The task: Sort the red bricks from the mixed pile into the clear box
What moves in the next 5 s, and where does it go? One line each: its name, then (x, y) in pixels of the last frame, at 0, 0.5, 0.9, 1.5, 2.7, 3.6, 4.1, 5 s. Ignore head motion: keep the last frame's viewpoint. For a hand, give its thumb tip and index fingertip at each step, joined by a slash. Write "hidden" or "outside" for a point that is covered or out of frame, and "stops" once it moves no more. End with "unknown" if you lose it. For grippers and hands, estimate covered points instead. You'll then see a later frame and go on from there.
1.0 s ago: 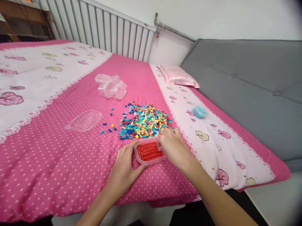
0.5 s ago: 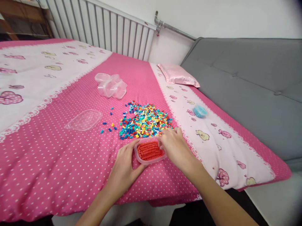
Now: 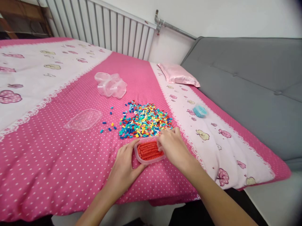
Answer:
right hand: (159, 144)/(160, 148) (159, 141)/(160, 147) (161, 143)/(161, 148) (160, 141)/(159, 147) (160, 141)/(158, 147) (152, 147)/(153, 150) (153, 145)/(154, 149) (155, 149)/(155, 149)

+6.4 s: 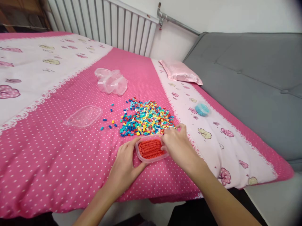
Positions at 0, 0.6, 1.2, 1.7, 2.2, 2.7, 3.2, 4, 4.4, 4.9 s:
small red brick: hidden hidden hidden hidden hidden hidden hidden (173, 130) (174, 134) (166, 146)
left hand: (146, 158)/(143, 139) (146, 158)/(143, 140) (146, 158)/(143, 140) (146, 159)/(143, 139) (145, 156)/(141, 139) (141, 155)/(138, 137) (139, 155)/(135, 137) (141, 156)/(138, 138) (143, 161)/(141, 140) (145, 163)/(143, 142)
right hand: (165, 143)/(165, 146) (163, 146)/(164, 147) (160, 149)/(164, 147) (159, 148)/(164, 148) (175, 130)/(172, 134) (186, 140)/(179, 135) (183, 137)/(179, 130) (176, 132)/(171, 131) (177, 133)/(174, 134) (167, 147)/(166, 150)

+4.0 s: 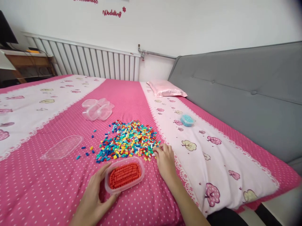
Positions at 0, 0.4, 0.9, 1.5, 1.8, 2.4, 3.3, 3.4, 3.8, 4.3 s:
small red brick: (154, 149) (155, 154) (142, 170) (140, 174) (140, 175) hidden hidden hidden hidden hidden
left hand: (115, 186)/(112, 165) (116, 190)/(113, 167) (118, 193)/(113, 169) (119, 195)/(114, 169) (119, 195)/(114, 170) stops
right hand: (157, 151)/(152, 151) (157, 152)/(155, 154) (144, 171)/(141, 174) (143, 173)/(141, 174) (143, 173)/(140, 176) (144, 172)/(141, 175) (145, 170)/(141, 175) (145, 170)/(141, 176) (145, 171)/(141, 176) (146, 167)/(143, 174)

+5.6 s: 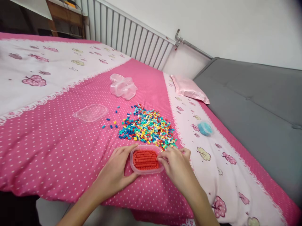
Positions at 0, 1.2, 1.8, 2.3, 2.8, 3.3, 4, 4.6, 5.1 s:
small red brick: hidden hidden hidden hidden hidden hidden hidden (134, 136) (139, 153)
left hand: (136, 168)/(139, 147) (136, 169)/(138, 147) (135, 165)/(138, 145) (119, 131)/(120, 123) (116, 128)/(119, 128) (130, 133)/(131, 133) (135, 128)/(133, 126) (132, 134)/(133, 136) (137, 152)/(140, 155)
right hand: (161, 156)/(157, 163) (162, 153)/(159, 158) (150, 169)/(160, 143) (149, 167)/(155, 144) (149, 166)/(153, 146) (148, 166)/(153, 145) (149, 166)/(153, 145) (149, 166)/(155, 144) (150, 169)/(155, 146)

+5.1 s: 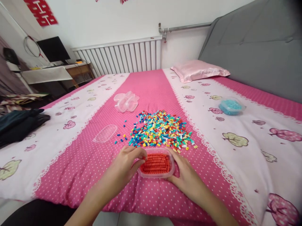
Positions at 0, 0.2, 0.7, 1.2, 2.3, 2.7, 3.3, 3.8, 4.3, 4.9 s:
clear plastic box with red bricks: (156, 163) (156, 165) (157, 167) (157, 167) (157, 162) (155, 164) (161, 170) (161, 170) (160, 168) (160, 168)
small red brick: (145, 159) (146, 164) hidden hidden (151, 170) (155, 153) (158, 150) (155, 150) (155, 159) hidden
left hand: (142, 159)/(146, 161) (144, 162)/(146, 166) (147, 168)/(144, 177) (143, 164)/(145, 175) (145, 169)/(151, 172) (151, 154)/(156, 153) (154, 152)/(157, 153) (155, 154)/(156, 152) (143, 155)/(147, 152) (142, 156)/(147, 153)
right hand: (164, 172)/(163, 147) (165, 173)/(163, 149) (166, 175)/(164, 151) (167, 174)/(164, 150) (170, 155)/(165, 138) (164, 164)/(163, 147) (161, 148)/(156, 147) (159, 153)/(157, 155) (159, 158)/(158, 160) (158, 158)/(158, 161)

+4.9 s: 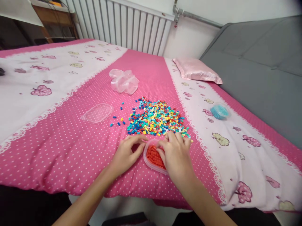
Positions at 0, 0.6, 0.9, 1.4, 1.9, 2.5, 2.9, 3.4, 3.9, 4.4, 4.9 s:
small red brick: hidden hidden hidden hidden hidden hidden (169, 131) (177, 129) (157, 149) stops
left hand: (144, 143)/(148, 141) (144, 143)/(148, 142) (144, 143)/(148, 142) (141, 142)/(147, 140) (147, 184)/(149, 138) (147, 161)/(149, 137) (145, 163)/(149, 138) (148, 162)/(149, 138) (152, 167)/(152, 141) (154, 168)/(156, 144) (154, 168)/(155, 145)
right hand: (158, 147)/(158, 149) (160, 145)/(158, 149) (158, 145)/(157, 149) (176, 140)/(171, 140) (190, 133)/(185, 130) (175, 130)/(171, 127) (171, 131)/(169, 131) (178, 128)/(176, 130) (162, 148)/(158, 151) (159, 147)/(157, 150) (158, 149)/(156, 149)

